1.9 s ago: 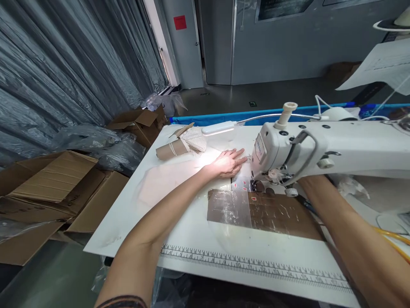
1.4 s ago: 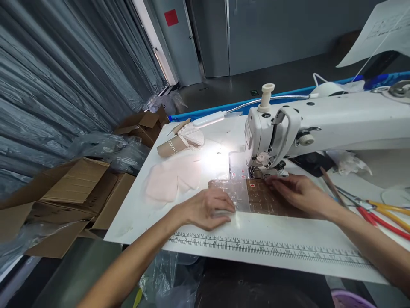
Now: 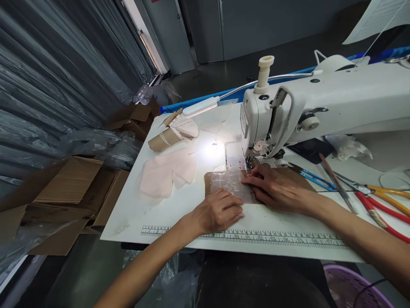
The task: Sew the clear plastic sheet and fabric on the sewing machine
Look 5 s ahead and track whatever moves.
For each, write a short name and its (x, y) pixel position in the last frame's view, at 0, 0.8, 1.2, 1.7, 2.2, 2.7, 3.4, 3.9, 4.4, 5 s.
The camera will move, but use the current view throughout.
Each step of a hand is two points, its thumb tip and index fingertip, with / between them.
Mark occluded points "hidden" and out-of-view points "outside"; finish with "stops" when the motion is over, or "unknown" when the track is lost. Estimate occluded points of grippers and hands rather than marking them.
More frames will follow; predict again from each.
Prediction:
left hand: (242, 215)/(241, 213) (242, 211)/(243, 208) (243, 211)/(241, 209) (249, 209)/(243, 197) (248, 177)/(244, 171) (246, 176)/(245, 166) (245, 177)/(247, 165) (247, 178)/(247, 166) (248, 180)/(247, 177) (248, 187)/(246, 174)
right hand: (255, 191)/(242, 184) (260, 191)/(244, 183) (264, 193)/(249, 188) (262, 200)/(246, 195) (261, 192)/(246, 185) (260, 189)/(247, 180) (260, 189)/(246, 180) (261, 190)/(247, 181) (260, 189)/(247, 180) (260, 188)/(248, 176)

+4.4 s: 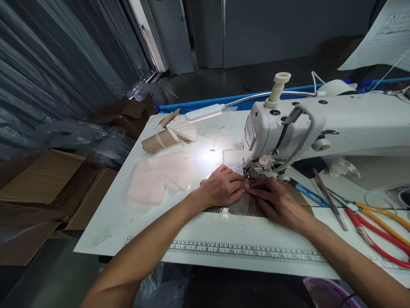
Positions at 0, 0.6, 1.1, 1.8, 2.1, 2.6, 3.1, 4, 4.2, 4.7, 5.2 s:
clear plastic sheet with sheer fabric: (237, 182) (237, 182) (236, 181) (236, 178) (237, 176) stops
left hand: (246, 191)/(245, 187) (246, 198)/(244, 184) (248, 189)/(242, 177) (243, 196)/(242, 194) (244, 197)/(244, 198) (245, 195)/(241, 193) (243, 194)/(242, 193) (242, 186)/(245, 189) (242, 189)/(244, 189) (245, 194)/(246, 190) (247, 193)/(246, 195)
right hand: (258, 201)/(245, 190) (257, 199)/(246, 186) (258, 199)/(246, 187) (268, 184)/(260, 183) (261, 180)/(260, 183) (265, 180)/(262, 183) (264, 182)/(261, 184) (262, 184)/(256, 183) (250, 199)/(245, 188) (253, 189)/(248, 190) (262, 186)/(250, 181)

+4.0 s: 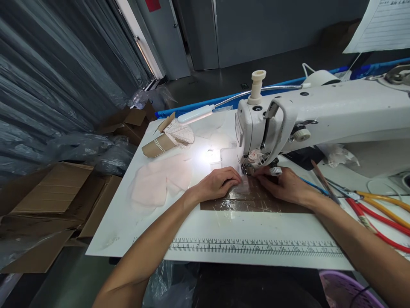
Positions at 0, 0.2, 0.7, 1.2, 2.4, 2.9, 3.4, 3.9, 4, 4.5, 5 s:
clear plastic sheet with sheer fabric: (235, 174) (234, 174) (234, 173) (234, 172) (234, 174) (234, 171) (233, 169) (233, 167) stops
left hand: (240, 183)/(243, 186) (239, 185)/(241, 186) (242, 191)/(244, 187) (244, 189)/(244, 191) (242, 194)/(237, 196) (239, 201)/(242, 196) (239, 197)/(244, 187) (239, 194)/(243, 180) (239, 194)/(243, 179) (240, 193)/(240, 176) (241, 192)/(239, 173)
right hand: (259, 179)/(253, 179) (248, 195)/(243, 185) (250, 185)/(247, 187) (260, 181)/(247, 177) (257, 186)/(245, 177) (257, 191)/(243, 181) (255, 190)/(245, 180) (256, 188)/(244, 178) (257, 188)/(244, 179) (263, 179)/(255, 176) (261, 179)/(256, 175)

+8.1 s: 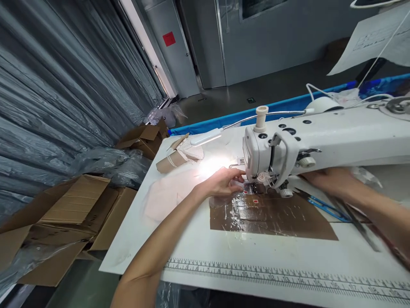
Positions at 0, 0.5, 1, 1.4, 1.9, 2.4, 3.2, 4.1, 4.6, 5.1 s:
clear plastic sheet with sheer fabric: (238, 190) (239, 195) (239, 195) (239, 190) (238, 190) (237, 192) (235, 193) (236, 194) stops
blue-handled thread snips: (324, 207) (324, 205) (268, 200) (252, 188) (249, 189) (252, 189) (253, 188) (246, 191) (247, 193) (252, 193)
left hand: (243, 191)/(247, 181) (247, 192)/(246, 178) (248, 196)/(249, 174) (249, 192)/(242, 166) (250, 192)/(241, 165) (240, 196)/(244, 170) (239, 191)/(240, 172) (244, 194)/(242, 176) stops
right hand: (304, 168)/(305, 169) (320, 206)/(314, 197) (269, 205)/(273, 208) (256, 190)/(260, 199) (253, 189)/(259, 196) (257, 187)/(259, 195) (257, 188)/(258, 196) (251, 193)/(255, 198) (249, 193)/(254, 199) (247, 195)/(249, 195)

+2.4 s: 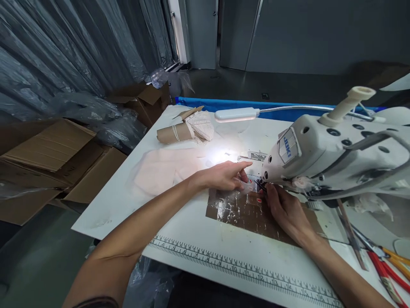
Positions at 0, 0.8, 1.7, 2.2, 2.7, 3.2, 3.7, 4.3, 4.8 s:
clear plastic sheet with sheer fabric: (242, 186) (240, 187) (240, 188) (239, 188) (237, 189) (234, 190) (236, 191) stops
blue-handled thread snips: (265, 188) (262, 187) (254, 189) (253, 190) (261, 193) (259, 188) (261, 190) (251, 191) (248, 190)
left hand: (245, 191)/(255, 165) (247, 186)/(249, 167) (251, 191)/(249, 171) (251, 192)/(249, 171) (249, 189)/(250, 174) (244, 183)/(246, 174) stops
right hand: (267, 188)/(262, 194) (266, 189)/(261, 196) (258, 191)/(257, 197) (254, 191)/(256, 198) (254, 193)/(253, 192) (252, 190)/(250, 195) (255, 188)/(250, 194) (257, 196)/(253, 197) (253, 196)/(253, 197)

